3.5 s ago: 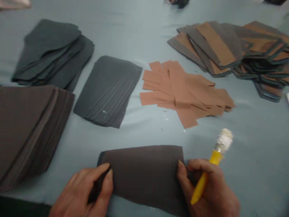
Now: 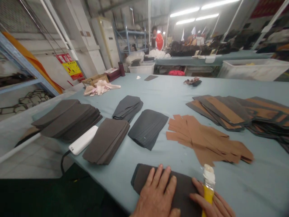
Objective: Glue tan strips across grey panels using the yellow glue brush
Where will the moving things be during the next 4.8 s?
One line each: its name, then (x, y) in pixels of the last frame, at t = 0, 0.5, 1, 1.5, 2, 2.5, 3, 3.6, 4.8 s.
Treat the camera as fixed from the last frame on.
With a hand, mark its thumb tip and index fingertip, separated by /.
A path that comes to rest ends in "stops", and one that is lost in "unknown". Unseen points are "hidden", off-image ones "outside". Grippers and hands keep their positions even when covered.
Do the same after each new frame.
yellow glue brush: hidden (209, 205) (209, 204) (211, 206) (219, 208) (191, 196) (162, 183) (162, 180) (165, 181)
left hand: (179, 206)/(176, 179) (190, 211)/(190, 184) (171, 211)/(170, 177) (157, 198)/(156, 168) outside/(161, 196) outside/(169, 212) outside/(171, 202) outside/(169, 202) outside/(171, 207)

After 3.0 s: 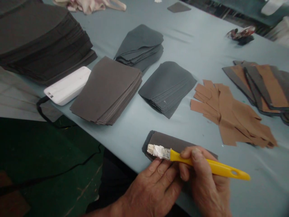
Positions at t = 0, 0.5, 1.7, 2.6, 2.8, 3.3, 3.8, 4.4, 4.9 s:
yellow glue brush: (197, 162) (195, 157) (203, 160) (206, 158) (202, 161) (250, 171) outside outside outside
left hand: (180, 190)/(188, 171) (179, 193)/(186, 170) (179, 195)/(184, 173) (177, 193)/(184, 172) (177, 193)/(185, 173) (178, 196)/(184, 175) (175, 190)/(184, 173) (176, 189)/(180, 172) (175, 189)/(180, 172)
right hand: (192, 146)/(180, 158) (186, 142)/(176, 151) (190, 143)/(182, 152) (197, 141)/(185, 153) (193, 140)/(183, 154) (250, 153)/(227, 160) outside outside/(266, 202) outside/(269, 206)

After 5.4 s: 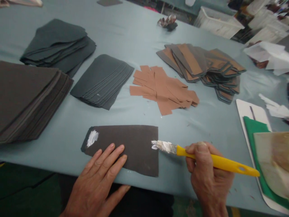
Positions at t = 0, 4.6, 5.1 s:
yellow glue brush: (204, 158) hidden (121, 158)
tan strip: hidden (125, 179) (105, 177)
left hand: (122, 176)/(126, 158) (112, 168)/(136, 169) (92, 170)/(122, 154)

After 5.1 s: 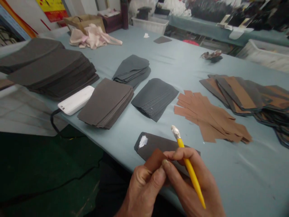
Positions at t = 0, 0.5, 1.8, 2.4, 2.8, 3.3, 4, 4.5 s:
yellow glue brush: (188, 165) (180, 160) (162, 140) (162, 140) (162, 139) (161, 138) stops
tan strip: (171, 176) (164, 167) (160, 154) stops
left hand: (170, 166)/(177, 163) (167, 164)/(155, 198) (144, 168)/(148, 161) (143, 167)/(147, 162) (143, 168)/(147, 162) (140, 166)/(145, 159) (143, 164)/(147, 156) (142, 164)/(146, 155)
right hand: (166, 159)/(173, 162) (160, 156)/(165, 159) (154, 141)/(154, 144) (154, 142)/(154, 143) (154, 141)/(153, 143) (154, 141)/(153, 143) (153, 141)/(152, 143) (152, 142)/(151, 144)

